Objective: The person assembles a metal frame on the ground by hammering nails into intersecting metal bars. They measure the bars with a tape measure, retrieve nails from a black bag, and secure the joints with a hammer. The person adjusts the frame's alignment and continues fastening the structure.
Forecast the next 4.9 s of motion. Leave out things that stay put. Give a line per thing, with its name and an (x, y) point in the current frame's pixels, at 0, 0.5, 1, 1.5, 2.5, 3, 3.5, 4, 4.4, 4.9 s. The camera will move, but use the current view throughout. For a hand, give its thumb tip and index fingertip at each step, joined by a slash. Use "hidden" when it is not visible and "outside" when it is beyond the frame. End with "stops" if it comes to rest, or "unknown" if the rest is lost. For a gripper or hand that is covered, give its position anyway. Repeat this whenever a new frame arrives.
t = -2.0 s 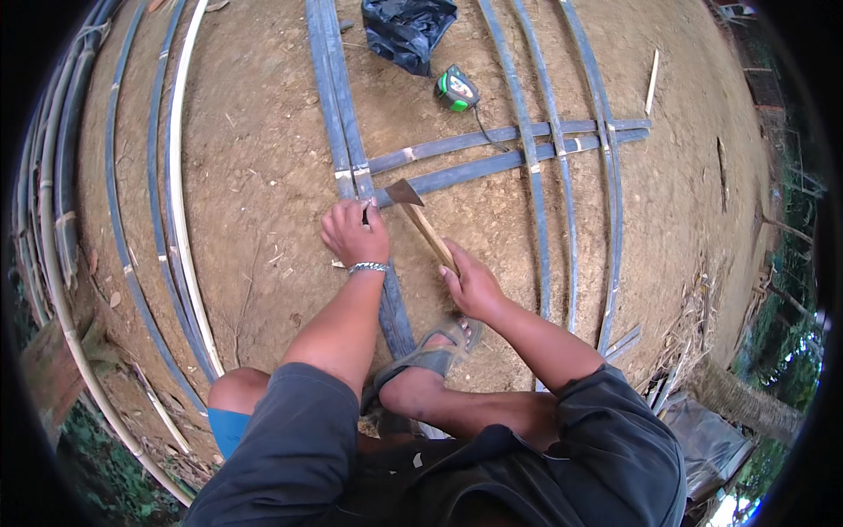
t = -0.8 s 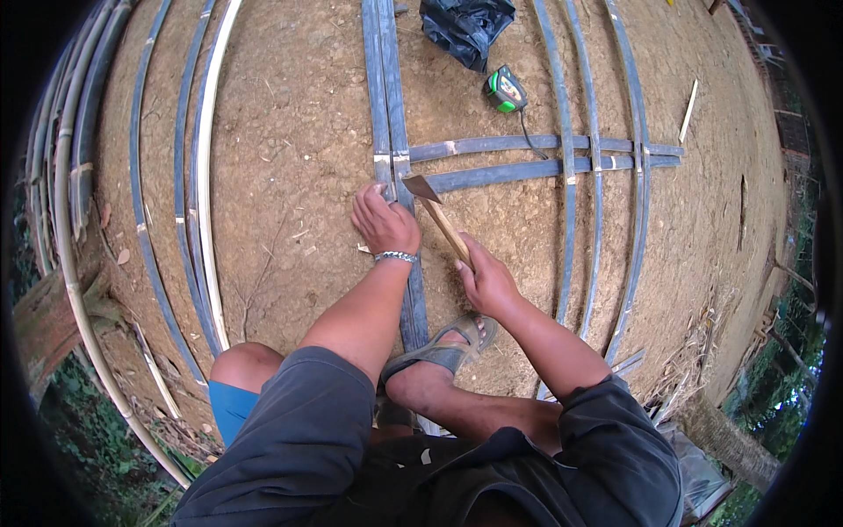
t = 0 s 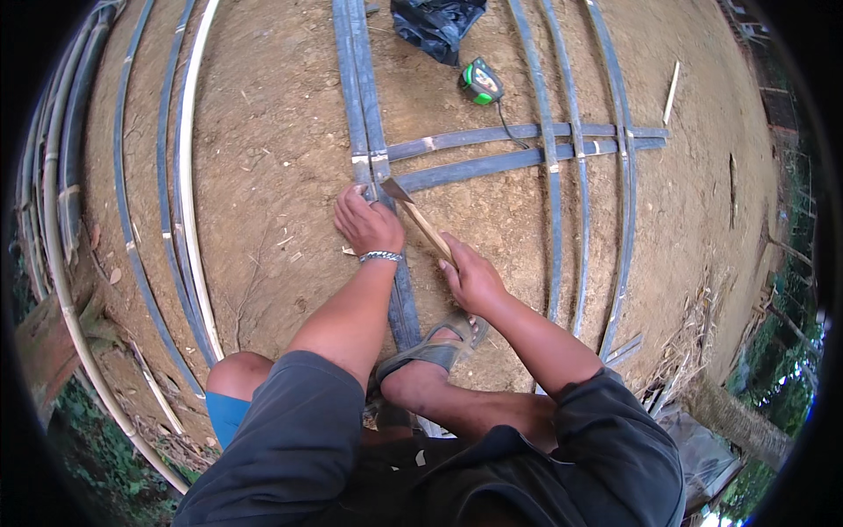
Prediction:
hatchet with wooden handle: (420, 220) (424, 215) (454, 234) (428, 219) (478, 225) (623, 385) (610, 462) (734, 296) (759, 216) (748, 179)
left hand: (369, 203)/(360, 187) (367, 203)/(359, 187) (371, 205)/(360, 187) (370, 207)/(363, 190) (368, 202)/(363, 187) (319, 296)/(315, 280) (354, 479)/(356, 425) (518, 445)/(501, 418) (599, 376)/(549, 374) (707, 349)/(683, 355)
right hand: (443, 265)/(442, 227) (445, 263)/(445, 225) (452, 266)/(455, 228) (453, 260)/(451, 231) (491, 268)/(492, 240) (596, 415)/(601, 407) (580, 488)/(577, 495) (704, 356)/(700, 336) (752, 257)/(745, 241) (745, 208)/(738, 201)

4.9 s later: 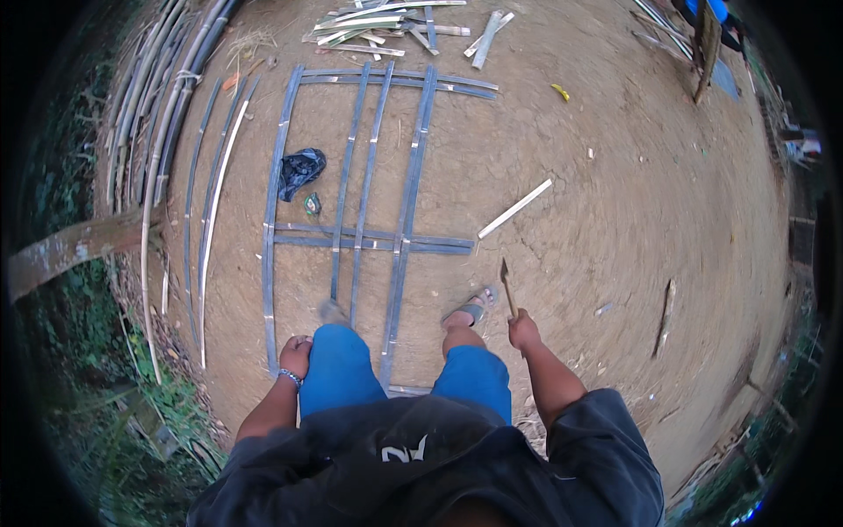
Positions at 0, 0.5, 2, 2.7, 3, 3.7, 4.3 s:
hatchet with wooden handle: (508, 292) (507, 227) (460, 176) (488, 166) stops
green and black tape measure: (312, 204) (312, 204) (312, 206) (420, 275) (425, 270) (422, 287) (427, 272)
left hand: (310, 338)/(309, 338) (401, 327)/(395, 326) (322, 208)/(303, 210) (421, 280)/(422, 269) (428, 276)/(426, 269) (431, 279)/(430, 275) (433, 264)/(432, 262)
right hand: (510, 318)/(518, 312) (515, 258)/(519, 240) (464, 194)/(472, 177) (472, 187)/(477, 171) (430, 266)/(428, 263) (451, 217)/(446, 210) (435, 233)/(437, 241)

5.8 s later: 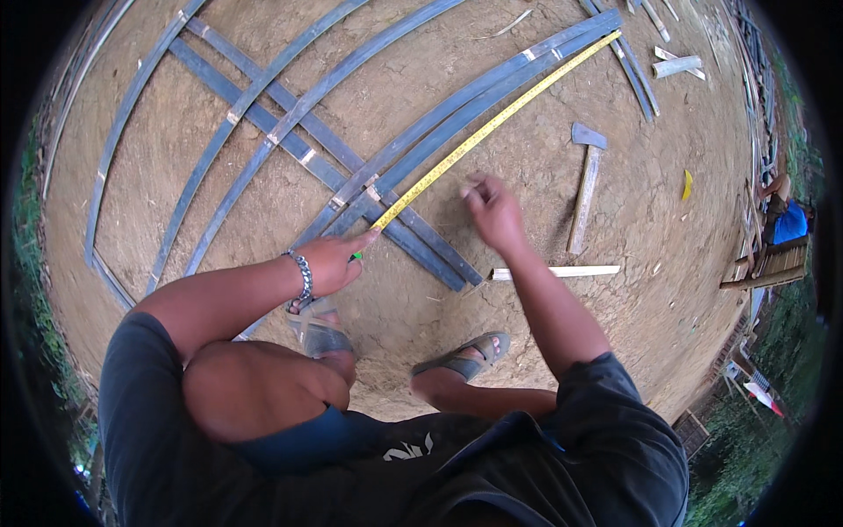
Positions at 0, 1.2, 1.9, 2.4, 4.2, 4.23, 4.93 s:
right hand: (464, 190)/(472, 181) (419, 244)/(420, 221) (419, 243)/(421, 220) (419, 243)/(420, 221) (462, 286)/(463, 292) (462, 287)/(463, 293) (454, 294)/(454, 299)

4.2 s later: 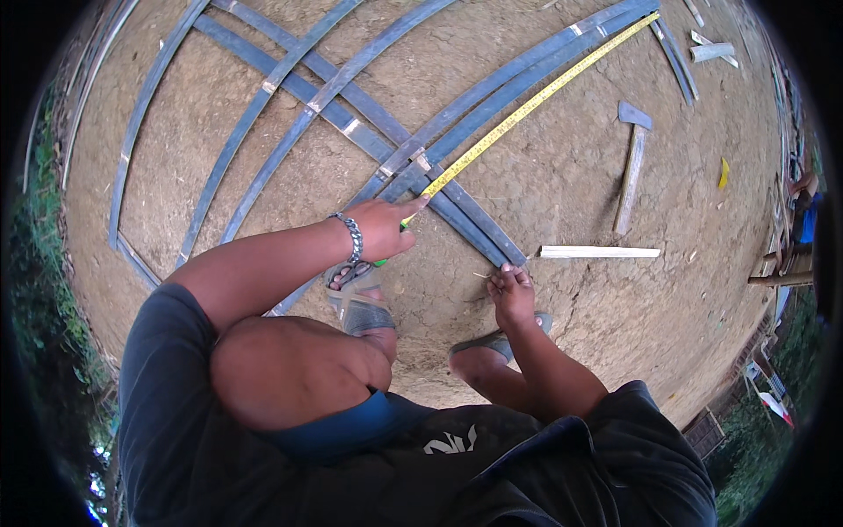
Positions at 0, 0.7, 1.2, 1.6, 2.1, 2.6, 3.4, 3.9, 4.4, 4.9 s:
right hand: (505, 265)/(505, 271) (496, 272)/(496, 277) (493, 275)/(493, 279) (484, 279)/(494, 275) (467, 222)/(474, 199) stops

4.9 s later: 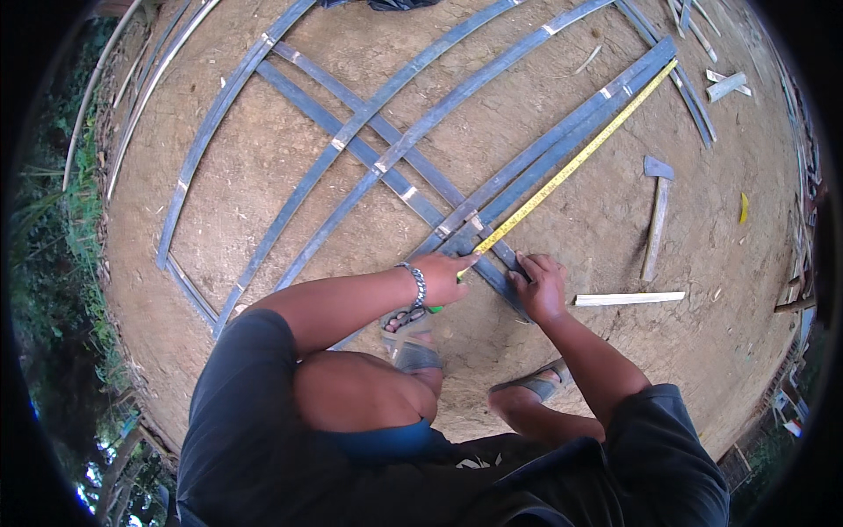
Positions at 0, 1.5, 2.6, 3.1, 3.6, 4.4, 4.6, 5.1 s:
green and black tape measure: (447, 294) (439, 284) (493, 344) (498, 339) (593, 205) (602, 198) stops
black plastic bag: (389, 4) (389, 4) (389, 4) (389, 4) (389, 4) outside outside (417, 3)
left hand: (462, 287)/(475, 249) (452, 279)/(465, 245) (501, 347)/(499, 295) (508, 329)/(482, 298) (547, 165)/(526, 148) (412, 5)/outside (451, 24)/(450, 15) (424, 16)/(414, 6)
right hand: (514, 277)/(518, 255) (515, 266)/(509, 246) (593, 240)/(582, 247) (523, 333)/(526, 313) (575, 220)/(605, 186) (583, 195)/(618, 180) stops

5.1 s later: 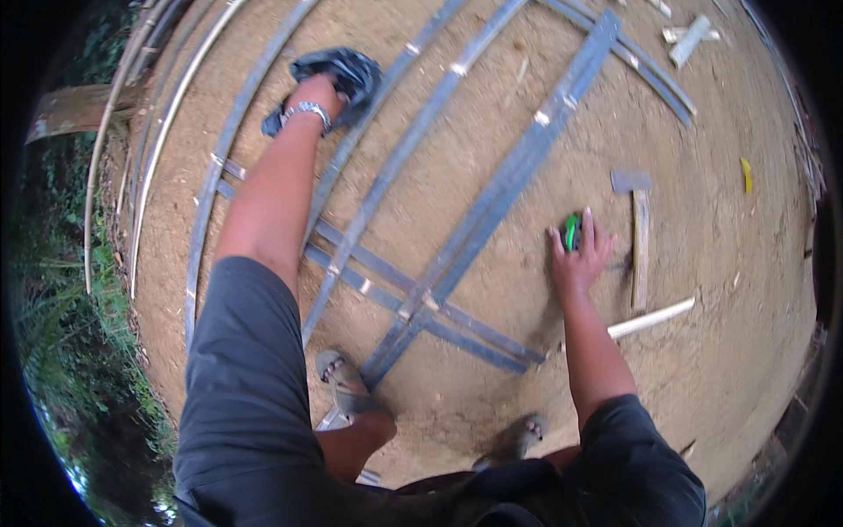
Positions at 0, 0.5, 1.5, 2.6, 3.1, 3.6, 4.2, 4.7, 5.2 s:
hatchet with wooden handle: (640, 236) (640, 236) (640, 236) (651, 213) (649, 214) (650, 217) (495, 320) (479, 317) (483, 317)
black plastic bag: (329, 84) (325, 92) (323, 103) hidden hidden hidden hidden hidden hidden
left hand: (340, 96)/(330, 86) (328, 77)/(319, 71) (436, 324)/(439, 315) (455, 326)/(454, 320) (432, 297)/(428, 297) (434, 291)/(430, 287) (436, 296)/(433, 291) stops
right hand: (552, 231)/(585, 207) (548, 227)/(583, 204) (601, 242)/(626, 210) (643, 256)/(641, 233) (641, 257)/(639, 235) (641, 257)/(638, 236) (528, 349)/(524, 320) (516, 344)/(508, 316) (516, 350)/(507, 320)

